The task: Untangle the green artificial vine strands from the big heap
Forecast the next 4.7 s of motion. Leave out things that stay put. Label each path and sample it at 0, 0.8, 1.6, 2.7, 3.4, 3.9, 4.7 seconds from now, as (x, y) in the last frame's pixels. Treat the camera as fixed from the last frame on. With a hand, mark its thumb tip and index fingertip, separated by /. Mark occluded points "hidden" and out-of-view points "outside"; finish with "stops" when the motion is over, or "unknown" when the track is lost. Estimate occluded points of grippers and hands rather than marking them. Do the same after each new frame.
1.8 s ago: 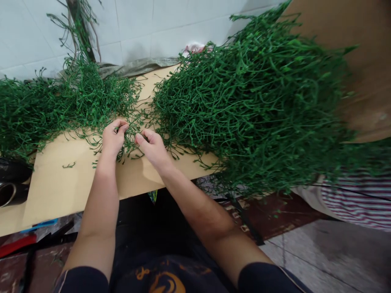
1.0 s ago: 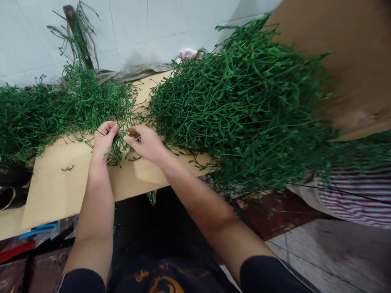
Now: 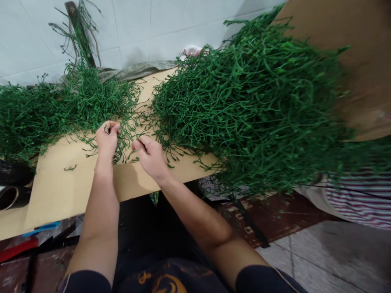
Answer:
small tangle of green vine strands: (124, 140) (126, 143) (116, 142) (117, 142) (122, 143) (108, 143) (113, 142)
left hand: (118, 126)/(119, 127) (120, 122)/(120, 129) (112, 115)/(113, 128) (106, 115)/(112, 128) (122, 120)/(121, 125) (99, 124)/(102, 126) (100, 115)/(102, 124)
right hand: (135, 142)/(136, 151) (147, 146)/(148, 156) (125, 143)/(126, 135) (136, 129)/(141, 140) (133, 127)/(132, 137) (155, 127)/(154, 143) (127, 140)/(135, 148)

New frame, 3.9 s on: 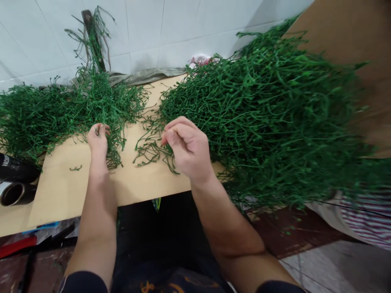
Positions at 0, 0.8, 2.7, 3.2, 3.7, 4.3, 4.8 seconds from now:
small tangle of green vine strands: (114, 145) (120, 144) (133, 145) (138, 143) (135, 145) (131, 148) (131, 145)
left hand: (106, 126)/(109, 128) (109, 117)/(109, 126) (132, 130)/(130, 133) (129, 132)/(128, 132) unknown
right hand: (164, 132)/(162, 148) (134, 143)/(141, 151) (131, 125)/(136, 124) (155, 121)/(156, 132) (168, 144)/(171, 162) (139, 139)/(145, 128) (157, 145)/(167, 158)

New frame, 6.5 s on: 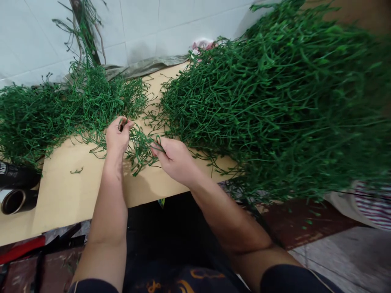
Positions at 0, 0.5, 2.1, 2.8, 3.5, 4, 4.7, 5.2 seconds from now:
small tangle of green vine strands: (139, 147) (130, 143) (139, 145) hidden hidden (132, 148) (120, 145) (130, 155)
green vine strand: (156, 146) (209, 133) hidden hidden hidden hidden hidden hidden
left hand: (133, 124)/(131, 126) (112, 121)/(109, 125) (132, 127)/(131, 130) unknown
right hand: (151, 147)/(157, 156) (196, 136)/(200, 136) (156, 132)/(159, 142) (161, 124)/(164, 115) (167, 109)/(163, 129) (135, 130)/(137, 135) (159, 123)/(161, 141) (132, 136)/(133, 140)

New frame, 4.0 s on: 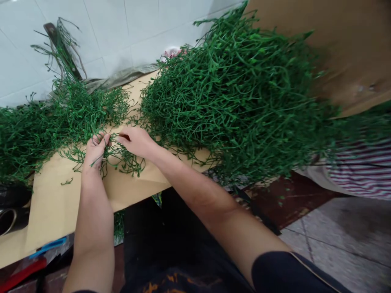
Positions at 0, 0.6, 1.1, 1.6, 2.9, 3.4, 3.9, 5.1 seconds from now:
small tangle of green vine strands: (117, 153) (107, 152) (116, 160) (102, 156) (101, 157) (98, 153) hidden (90, 150)
green vine strand: hidden hidden hidden hidden hidden hidden (123, 137) (171, 122)
left hand: (112, 133)/(105, 137) (87, 134)/(89, 140) (111, 133)/(110, 139) (94, 136)/(95, 139) (89, 128)/(90, 137) (82, 126)/(86, 136) unknown
right hand: (117, 137)/(120, 141) (131, 128)/(136, 143) (115, 142)/(117, 146) (115, 149)/(121, 159) (129, 141)/(136, 146) (142, 140)/(152, 117) (122, 137)/(122, 135) (169, 123)/(171, 140)

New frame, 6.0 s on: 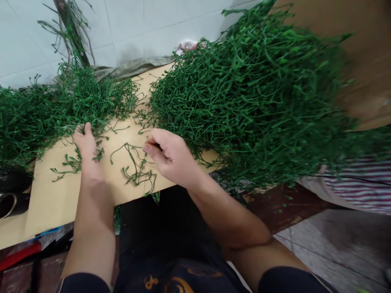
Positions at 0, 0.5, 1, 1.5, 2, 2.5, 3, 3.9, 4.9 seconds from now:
small tangle of green vine strands: (89, 144) (100, 139) (101, 141) (88, 143) (96, 143) (96, 141) (99, 147) (99, 147) (101, 150)
left hand: (94, 121)/(93, 127) (115, 122)/(111, 127) (116, 122)/(114, 128) (94, 124)/(92, 127) (108, 123)/(105, 126) (116, 124)/(110, 121) (120, 124)/(114, 106) (187, 151)/(174, 170) (101, 152)/(94, 142)
right hand: (145, 142)/(150, 151) (130, 130)/(133, 128) (120, 124)/(130, 111) (133, 141)/(139, 152) (165, 134)/(170, 122) (162, 116)/(159, 130) (155, 119)/(154, 129) (182, 108)/(200, 125) (154, 142)/(149, 142)

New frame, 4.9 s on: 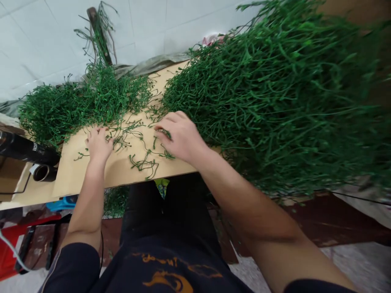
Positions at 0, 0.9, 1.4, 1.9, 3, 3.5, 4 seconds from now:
small tangle of green vine strands: (113, 136) (98, 137) stops
left hand: (113, 138)/(109, 130) (103, 132)/(97, 122) (132, 133)/(135, 134) (126, 129)/(125, 138) (174, 173)/(174, 179) (209, 185)/(211, 178) (137, 117)/(133, 108)
right hand: (156, 131)/(153, 131) (135, 118)/(134, 125) (133, 120)/(138, 128) (127, 139)/(134, 138) (139, 105)/(140, 109) (134, 105)/(139, 110) (136, 105)/(139, 117)

